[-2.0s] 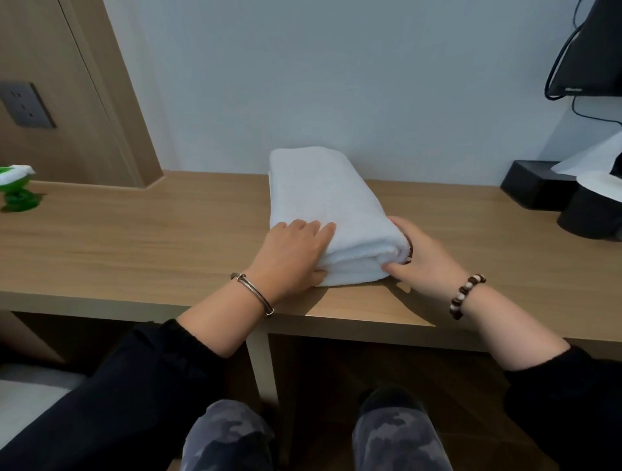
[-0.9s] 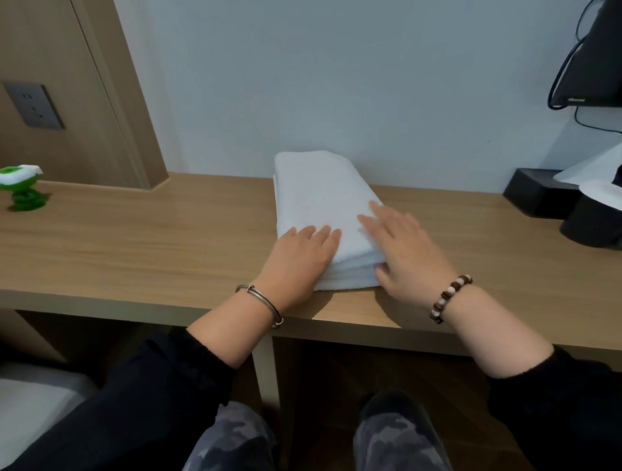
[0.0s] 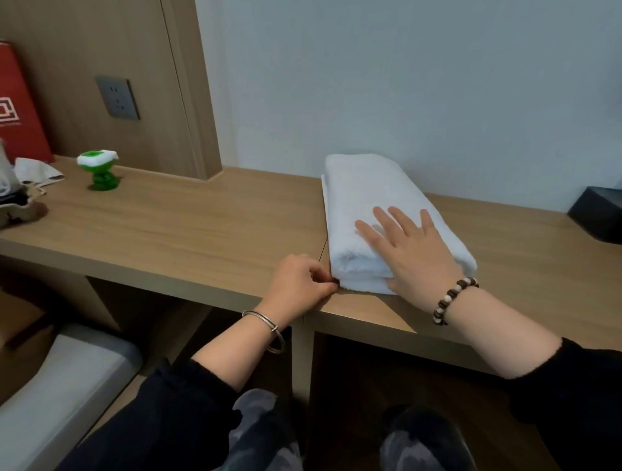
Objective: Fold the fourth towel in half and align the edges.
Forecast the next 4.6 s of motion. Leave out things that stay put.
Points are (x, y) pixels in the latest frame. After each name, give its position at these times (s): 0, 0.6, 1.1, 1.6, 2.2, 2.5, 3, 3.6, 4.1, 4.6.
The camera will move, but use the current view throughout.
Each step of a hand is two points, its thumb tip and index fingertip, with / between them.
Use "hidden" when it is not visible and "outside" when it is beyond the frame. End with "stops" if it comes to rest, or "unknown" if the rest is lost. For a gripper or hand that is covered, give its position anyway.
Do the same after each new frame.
thick folded white bath towel: (383, 216) (387, 213) (386, 216) (397, 218) (414, 218) (407, 226) (407, 228) (406, 231) (408, 228) (416, 228)
left hand: (337, 282)/(332, 283) (348, 280)/(353, 265) (341, 283)/(341, 283) (339, 256)/(360, 244) (344, 237)/(347, 214) (360, 249)/(365, 208) (348, 236)/(363, 216) (349, 263)/(368, 223) (347, 257)/(384, 217) (308, 218)/(294, 233)
right hand: (383, 268)/(358, 218) (402, 247)/(393, 206) (410, 276)/(388, 245) (443, 259)/(409, 245) (416, 238)/(400, 224) (458, 254)/(431, 229) (452, 264)/(438, 246) (427, 280)/(432, 236) (411, 276)/(413, 227) (353, 274)/(360, 224)

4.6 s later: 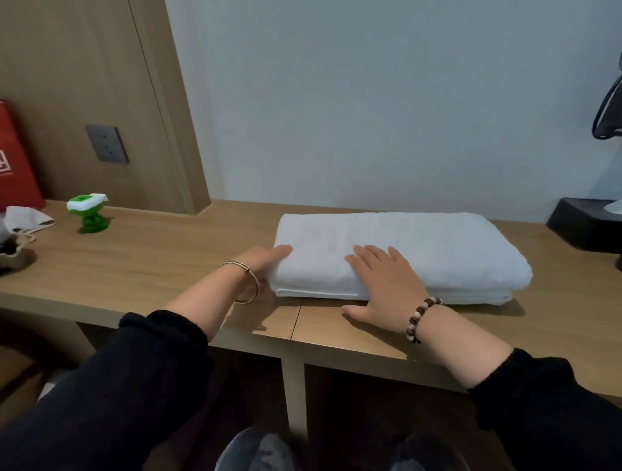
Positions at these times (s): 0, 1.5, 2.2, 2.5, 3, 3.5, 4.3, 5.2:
thick folded white bath towel: (396, 253) (377, 241) (377, 243) (376, 242) (378, 244) stops
left hand: (291, 249)/(279, 264) (363, 281)/(358, 235) (341, 257)/(333, 246) (339, 257)/(330, 237) (317, 239)/(324, 243) (306, 284)/(316, 279) (323, 285)/(315, 282) (339, 269)/(327, 266)
right hand: (337, 302)/(341, 252) (398, 240)/(398, 257) (373, 254)/(369, 236) (384, 233)/(389, 242) (386, 258)/(382, 258) (420, 240)/(412, 239) (418, 279)/(416, 273) (378, 275)/(374, 278)

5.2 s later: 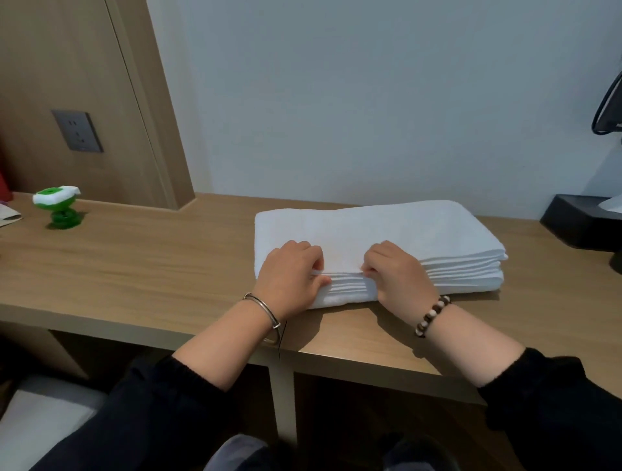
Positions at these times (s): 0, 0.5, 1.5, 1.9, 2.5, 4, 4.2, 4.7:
left hand: (331, 270)/(319, 267) (325, 265)/(322, 263) (320, 268)/(320, 269) (305, 287)/(296, 284) (312, 291)/(302, 291) (270, 243)/(277, 236) (266, 240)/(274, 236) (302, 226)/(294, 217)
right hand: (373, 276)/(369, 280) (371, 269)/(365, 274) (452, 268)/(444, 269) (472, 273)/(463, 271) (328, 232)/(332, 213) (330, 237)/(325, 214) stops

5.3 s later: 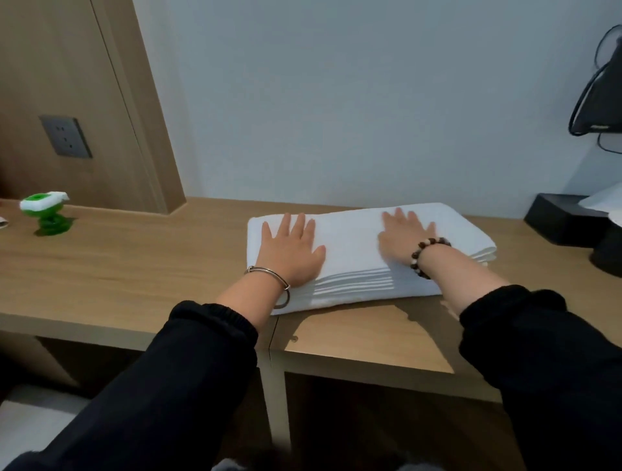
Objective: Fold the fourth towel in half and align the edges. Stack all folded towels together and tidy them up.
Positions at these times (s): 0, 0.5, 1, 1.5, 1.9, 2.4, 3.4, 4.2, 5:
thick folded white bath towel: (367, 251) (366, 254) (362, 252) (363, 254) (365, 255) (356, 244) outside hidden hidden
left hand: (320, 243)/(309, 217) (315, 245)/(308, 218) (318, 234)/(308, 212) (296, 244)/(278, 220) (288, 262)/(259, 291) (274, 252)/(270, 263) outside unknown
right hand: (382, 231)/(385, 210) (348, 237)/(351, 213) (351, 227)/(351, 210) (381, 236)/(384, 217) (361, 264)/(353, 240) (340, 311)/(342, 235) outside unknown

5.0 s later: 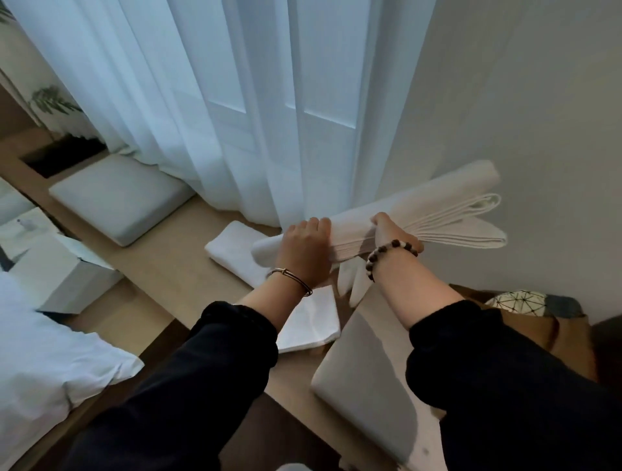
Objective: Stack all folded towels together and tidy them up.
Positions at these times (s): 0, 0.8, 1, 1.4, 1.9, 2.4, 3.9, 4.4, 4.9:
thick folded white bath towel: (384, 221) (263, 254) (261, 269) (287, 264) (282, 288) (282, 289) (268, 267) stops
thin white towel with label: (307, 319) (307, 319) (307, 319) (307, 319) (307, 319) (307, 319) (273, 307) (284, 329) (255, 322)
left hand: (319, 256)/(318, 235) (193, 206)/(203, 203) (196, 215)/(213, 212) (210, 212)/(223, 205) (210, 245)/(229, 242) (213, 251)/(227, 241) (245, 283)/(248, 282) (252, 319)/(251, 313) (231, 298)/(237, 290)
right hand: (370, 218)/(391, 240) (236, 232)/(244, 217) (240, 241)/(245, 228) (267, 239)/(268, 225) (259, 278)/(252, 257) (259, 276)/(252, 257) (287, 283)/(291, 278) (285, 312)/(292, 298) (277, 318)/(279, 315)

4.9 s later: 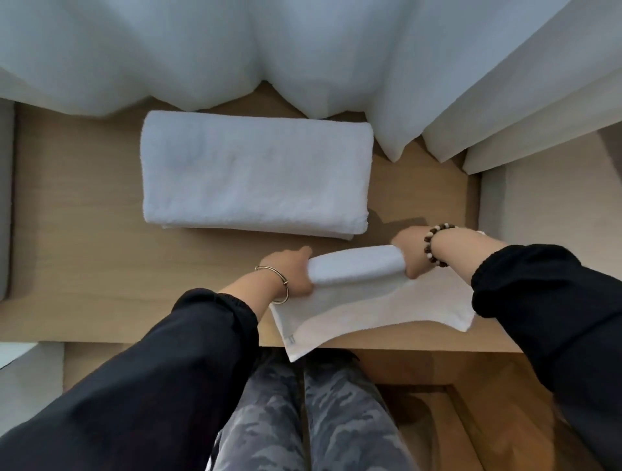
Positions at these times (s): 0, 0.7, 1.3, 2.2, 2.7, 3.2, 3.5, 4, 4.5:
thick folded white bath towel: (257, 173) (257, 173) (257, 173) (257, 173) (257, 173) (237, 167) (236, 170) (217, 177) (121, 150)
thin white towel with label: (374, 296) (273, 187) (292, 186) (274, 181) (262, 177) stops
left hand: (306, 285)/(304, 265) (161, 127)/(158, 100) (162, 143)/(156, 159) (167, 178)/(154, 191) (160, 175)/(150, 186) (126, 183)/(141, 176) (161, 178)/(170, 170) (182, 200)/(179, 198) (131, 175)/(140, 183)
right hand: (409, 272)/(411, 266) (306, 140)/(309, 136) (303, 117)/(305, 122) (153, 110)/(155, 120) (145, 109)/(144, 113) (118, 103)/(150, 122) (155, 131)/(170, 132) (154, 134)/(179, 139) (116, 83)/(141, 106)

